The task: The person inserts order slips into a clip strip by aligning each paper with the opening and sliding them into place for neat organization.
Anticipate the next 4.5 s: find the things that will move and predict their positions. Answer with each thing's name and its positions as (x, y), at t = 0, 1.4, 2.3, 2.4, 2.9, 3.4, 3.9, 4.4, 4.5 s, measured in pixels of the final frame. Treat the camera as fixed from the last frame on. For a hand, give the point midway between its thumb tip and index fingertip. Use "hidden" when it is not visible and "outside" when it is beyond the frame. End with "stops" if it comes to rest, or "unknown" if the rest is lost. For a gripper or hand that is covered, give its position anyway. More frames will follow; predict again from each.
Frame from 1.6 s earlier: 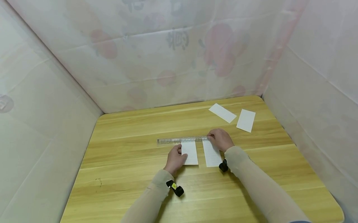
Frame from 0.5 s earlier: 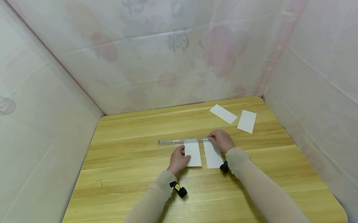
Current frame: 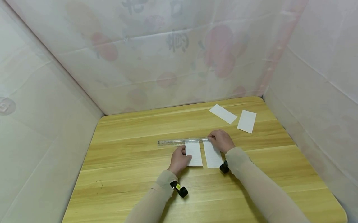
left hand: (193, 151) (196, 151) (197, 151) (197, 151) (200, 153) (202, 160) (202, 160) unknown

